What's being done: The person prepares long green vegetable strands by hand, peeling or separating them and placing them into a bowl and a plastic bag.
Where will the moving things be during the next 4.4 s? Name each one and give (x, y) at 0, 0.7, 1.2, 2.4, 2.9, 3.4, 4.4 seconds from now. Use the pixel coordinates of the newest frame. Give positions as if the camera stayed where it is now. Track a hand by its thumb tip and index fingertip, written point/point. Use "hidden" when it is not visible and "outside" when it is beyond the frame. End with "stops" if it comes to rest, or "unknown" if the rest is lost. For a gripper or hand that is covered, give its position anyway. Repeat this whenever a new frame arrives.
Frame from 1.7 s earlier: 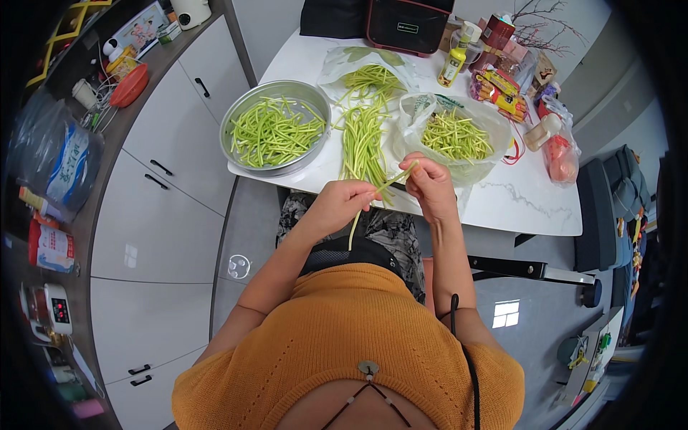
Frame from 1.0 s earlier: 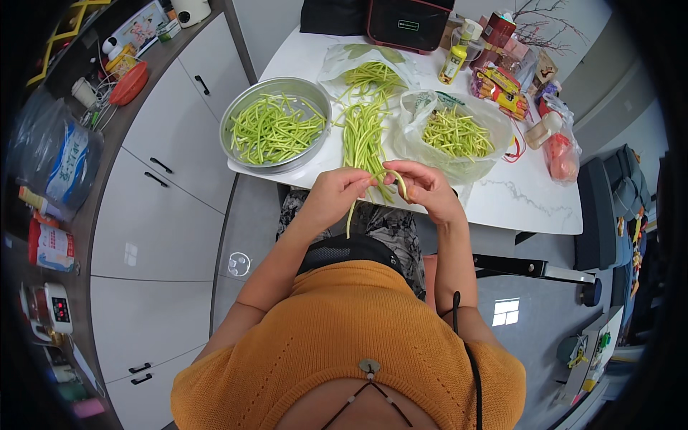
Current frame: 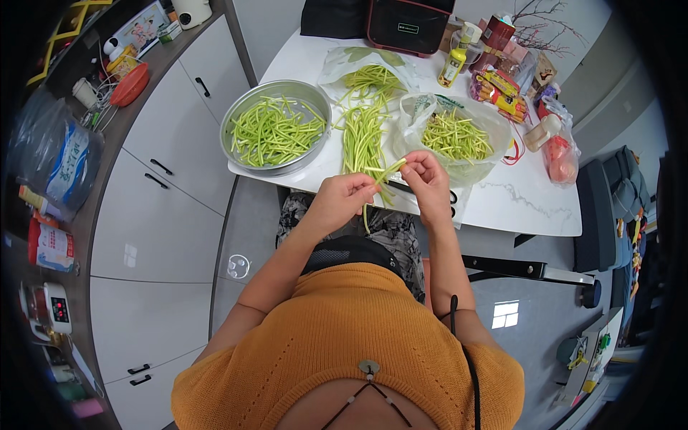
long green vegetable strand: (378, 182) (361, 197) (337, 168) (370, 183) (378, 177) (384, 176) (384, 185)
left hand: (372, 190)/(378, 190) (360, 175)/(366, 175) (314, 143)/(325, 140) (338, 158)/(349, 144) (365, 184)/(366, 174) (371, 189)/(371, 180) (376, 191)/(381, 190)
right hand: (403, 168)/(403, 157) (394, 173)/(393, 167) (452, 148)/(454, 138) (382, 187)/(383, 184) (394, 170)/(393, 169) (393, 175)/(383, 159) (394, 171)/(394, 165)

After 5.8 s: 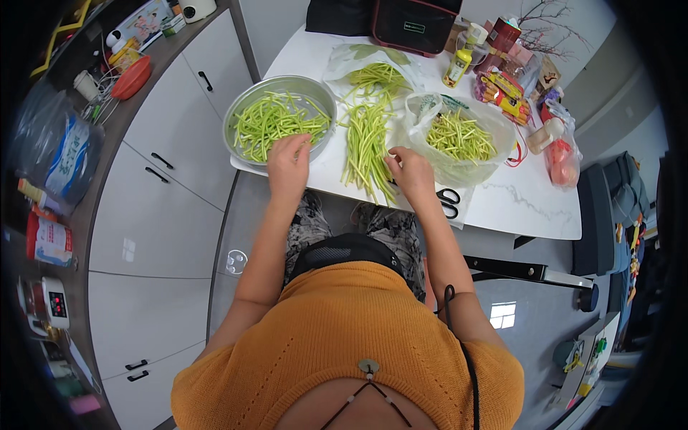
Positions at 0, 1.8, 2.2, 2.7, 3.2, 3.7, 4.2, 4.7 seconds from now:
long green vegetable strand: hidden (381, 166) (379, 169) (396, 174) (398, 180) (395, 173) stops
left hand: (307, 146)/(306, 137) (359, 171)/(363, 159) (356, 167)/(362, 159) (376, 185)/(380, 174) (384, 192)/(387, 181) (376, 185)/(379, 178) stops
right hand: (389, 160)/(394, 156) (414, 175)/(417, 171) (407, 184)/(408, 175) (413, 191)/(397, 164) (413, 173)/(400, 167) (431, 162)/(410, 155) (414, 181)/(399, 165) (414, 171)/(408, 162)

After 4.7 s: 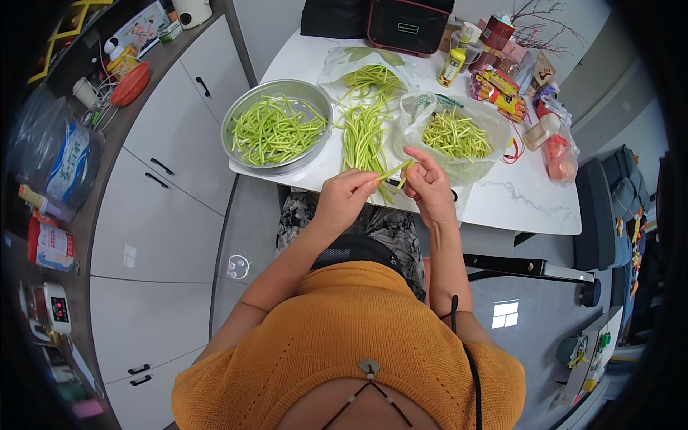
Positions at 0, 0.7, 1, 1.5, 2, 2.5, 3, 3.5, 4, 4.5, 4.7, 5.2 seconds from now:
long green vegetable strand: (389, 173) (337, 142) (334, 139) (342, 157) (362, 170) (369, 171) (378, 177) (385, 174) (389, 180) (381, 182) (357, 176) hidden
left hand: (372, 184)/(376, 177) (338, 153)/(349, 151) (335, 153)/(344, 148) (354, 165)/(353, 157) (361, 173)/(363, 166) (351, 163)/(356, 160) (362, 172)/(365, 166) (371, 180)/(374, 175) (379, 189)/(381, 184) (373, 183)/(375, 178) (351, 167)/(353, 163) (273, 132)/(270, 125)
right hand: (410, 170)/(404, 161) (405, 201)/(404, 201) (454, 156)/(455, 146) (404, 173)/(403, 163) (385, 180)/(386, 176) (389, 182)/(389, 175) (389, 194)/(381, 186) (392, 188)/(380, 168) (393, 178)/(392, 172) (388, 179)/(391, 176) (391, 184)/(393, 180) (459, 149)/(465, 142)

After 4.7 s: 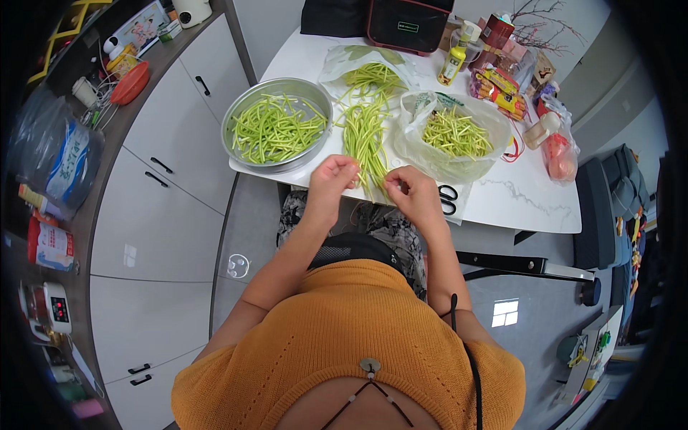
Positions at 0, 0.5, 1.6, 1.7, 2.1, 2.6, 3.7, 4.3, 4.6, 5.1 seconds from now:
long green vegetable strand: hidden hidden (376, 170) (389, 163) (416, 159) (396, 166) (395, 173) (392, 168) (396, 178) (396, 178)
left hand: (352, 166)/(353, 161) (274, 130)/(270, 123) (359, 185)/(364, 178) (359, 185)/(364, 177) (361, 182)/(363, 171) (361, 172)/(365, 157) (371, 184)/(375, 177) (368, 182)/(372, 175) stops
right hand: (392, 182)/(394, 178) (459, 147)/(465, 140) (392, 181)/(388, 175) (413, 165)/(409, 161) (463, 152)/(454, 150) (438, 160)/(432, 156) (410, 176)/(400, 163) (420, 160)/(404, 154) (422, 170)/(391, 166) (407, 187)/(385, 166)

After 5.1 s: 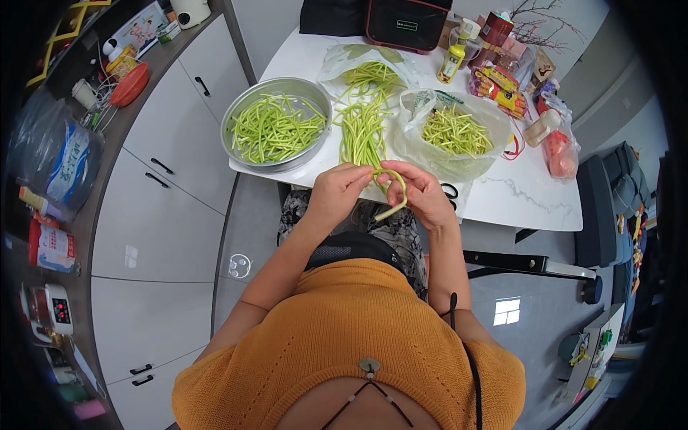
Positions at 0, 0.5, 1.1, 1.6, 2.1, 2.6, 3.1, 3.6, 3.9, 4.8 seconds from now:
long green vegetable strand: (396, 176) (394, 177) (392, 165) (385, 172) (373, 177) (381, 178) (379, 173) (383, 174) (383, 174) (344, 163)
left hand: (366, 178)/(370, 169) (374, 185)/(377, 176) (371, 183)/(375, 182) (373, 181)/(378, 179) (366, 173)/(372, 163) (365, 177)/(372, 168) (364, 176)/(367, 168) (371, 181)/(373, 174) (372, 181)/(373, 174) (333, 151)/(339, 147)
right hand: (406, 186)/(385, 164) (403, 173)/(392, 168) (414, 161)/(407, 152) (409, 161)/(406, 159) (381, 188)/(376, 187) (402, 170)/(387, 165) (402, 178)/(384, 165) (393, 178)/(386, 167) (394, 175)/(390, 166) (395, 184)/(397, 176)

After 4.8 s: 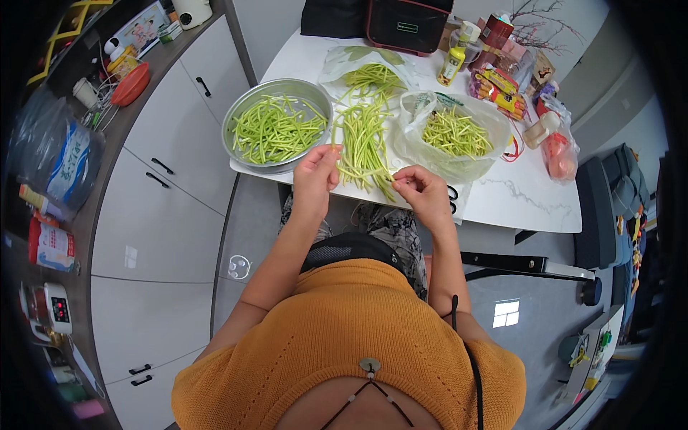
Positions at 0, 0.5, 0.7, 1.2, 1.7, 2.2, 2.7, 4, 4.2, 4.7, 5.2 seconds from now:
long green vegetable strand: (344, 164) (338, 160) (347, 161) (368, 178) (377, 192) (390, 196) (388, 197) (366, 176) hidden hidden hidden
left hand: (333, 152)/(340, 149) (330, 151)/(334, 144) (343, 157)/(346, 151) (363, 170)/(365, 163) (345, 161)/(344, 148) (368, 179)/(371, 168) (375, 183)/(377, 174) (352, 165)/(354, 161) (310, 142)/(311, 138) (285, 136)/(281, 126) (317, 153)/(319, 145)
right hand: (395, 185)/(397, 177) (471, 141)/(475, 131) (436, 153)/(437, 144) (374, 188)/(381, 185) (380, 190)/(384, 190) (386, 185)/(388, 185) (385, 186)/(386, 172) (387, 191)/(385, 183) (416, 183)/(416, 176) (420, 152)/(422, 139) (368, 179)/(373, 173)

